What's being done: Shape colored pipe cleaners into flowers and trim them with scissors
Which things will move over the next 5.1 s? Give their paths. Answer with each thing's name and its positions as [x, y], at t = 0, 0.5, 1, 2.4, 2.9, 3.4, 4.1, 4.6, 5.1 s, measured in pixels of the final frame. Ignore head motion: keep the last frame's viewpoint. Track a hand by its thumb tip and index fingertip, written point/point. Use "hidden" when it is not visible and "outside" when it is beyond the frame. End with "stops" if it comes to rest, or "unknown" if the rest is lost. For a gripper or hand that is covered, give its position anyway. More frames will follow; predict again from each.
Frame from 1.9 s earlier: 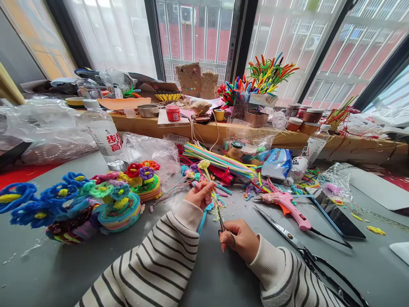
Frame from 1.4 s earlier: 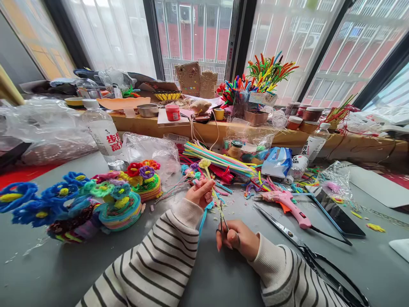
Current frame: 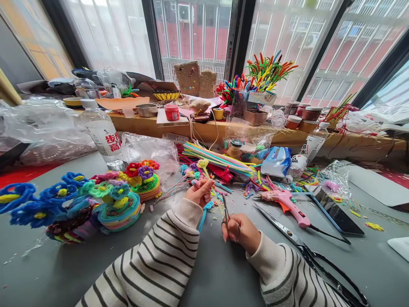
small metal scissors: [226, 213] [222, 217] [223, 220] [232, 210] [233, 205] [220, 221] [223, 219] [220, 224] [226, 214]
right hand: [228, 223]/[225, 243] [221, 228]/[225, 246] [228, 228]/[222, 247] [219, 218]/[221, 226] [231, 214]/[217, 227] [226, 237]/[216, 255] [219, 226]/[228, 246] [219, 237]/[225, 253] [219, 221]/[229, 240]

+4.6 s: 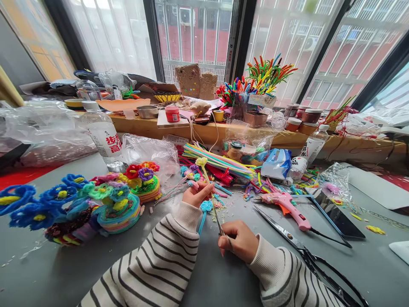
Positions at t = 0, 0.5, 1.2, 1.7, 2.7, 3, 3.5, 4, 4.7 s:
small metal scissors: [220, 227] [226, 217] [235, 207] [220, 224] stops
left hand: [216, 186]/[211, 192] [211, 182]/[207, 187] [222, 192]/[217, 195] [218, 188]/[213, 191] [218, 188]/[213, 194] [216, 186]/[211, 191] stops
right hand: [218, 240]/[225, 257] [219, 224]/[229, 243] [227, 213]/[220, 226] [223, 238]/[216, 255] [220, 238]/[221, 255] [214, 236]/[227, 250] [219, 240]/[218, 256] [218, 239]/[225, 253] [222, 240]/[220, 253]

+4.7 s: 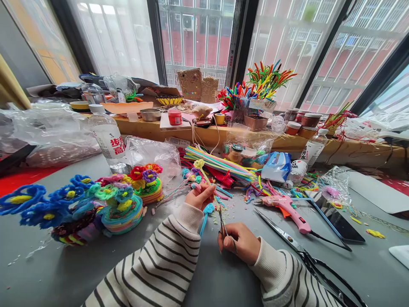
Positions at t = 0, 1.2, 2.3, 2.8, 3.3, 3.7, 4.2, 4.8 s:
left hand: [217, 187]/[212, 192] [212, 184]/[208, 189] [221, 191]/[216, 193] [222, 192]/[218, 193] [224, 193]/[218, 195] [219, 190]/[214, 193] [216, 187]/[211, 191] [221, 192]/[216, 195]
right hand: [224, 241]/[222, 255] [220, 230]/[230, 247] [229, 234]/[219, 249] [224, 238]/[223, 254] [224, 239]/[224, 254] [219, 235]/[229, 250] [220, 231]/[231, 247] [220, 237]/[227, 250]

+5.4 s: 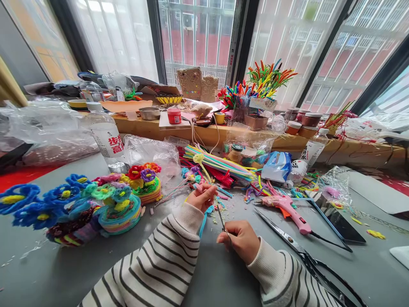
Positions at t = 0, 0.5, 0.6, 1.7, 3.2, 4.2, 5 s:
pale yellow pipe cleaner flower: [206, 175] [207, 175] [207, 174] [211, 179] [212, 178] [213, 180] [210, 176]
right hand: [215, 233]/[232, 248] [225, 233]/[220, 248] [225, 234]/[218, 248] [223, 240]/[220, 258] [223, 241]/[223, 256] [223, 241]/[224, 257] [221, 236]/[224, 256]

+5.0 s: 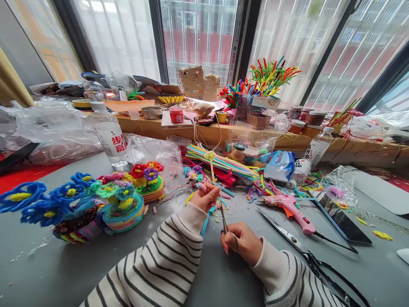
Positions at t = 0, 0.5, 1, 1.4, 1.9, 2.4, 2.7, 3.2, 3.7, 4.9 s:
pale yellow pipe cleaner flower: [213, 175] [209, 174] [225, 181] [218, 183] [211, 185] [217, 197] stops
small metal scissors: [224, 223] [224, 222] [244, 208] [238, 213] [237, 213] [235, 214] [233, 215] [224, 227] stops
left hand: [222, 189]/[215, 194] [220, 187]/[213, 192] [233, 200]/[225, 203] [223, 191]/[220, 194] [213, 180]/[211, 181] [215, 185]/[218, 185] [215, 185]/[216, 183] [216, 186]/[218, 184] [215, 183]/[213, 182] [219, 186]/[217, 185]
right hand: [224, 235]/[227, 255] [219, 235]/[231, 250] [229, 214]/[227, 220] [223, 222]/[222, 230] [224, 223]/[219, 232] [222, 226]/[220, 230] [234, 223]/[218, 241] [236, 246]/[217, 266] [227, 237]/[228, 260] [227, 237]/[226, 258]

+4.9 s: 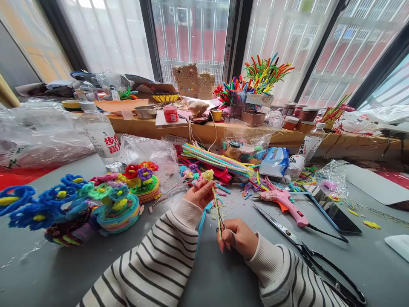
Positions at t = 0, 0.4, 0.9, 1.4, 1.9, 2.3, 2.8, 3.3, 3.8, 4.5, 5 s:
pale yellow pipe cleaner flower: [214, 194] [212, 191] [217, 199] [218, 193] [225, 184] [212, 199] [212, 200] [212, 200] [225, 188] [238, 198] [230, 186]
small metal scissors: [220, 222] [222, 220] [220, 222] [223, 218] [229, 214] [228, 214] [229, 210] [230, 207] [239, 203] [253, 199] [229, 212]
left hand: [215, 184]/[212, 183] [210, 181]/[206, 181] [218, 187]/[216, 186] [217, 186]/[216, 185] [229, 202]/[222, 194] [230, 202]/[223, 199] [219, 186]/[225, 193] [217, 183]/[226, 191] [229, 199]/[230, 197] [235, 215]/[234, 218] [227, 202]/[227, 206]
right hand: [222, 233]/[222, 254] [219, 229]/[227, 250] [227, 235]/[218, 258] [221, 226]/[225, 245] [220, 221]/[227, 233] [222, 219]/[228, 233] [214, 224]/[215, 226] [216, 214]/[219, 215] [222, 209]/[225, 215] [240, 196]/[237, 202] [232, 222]/[221, 241]

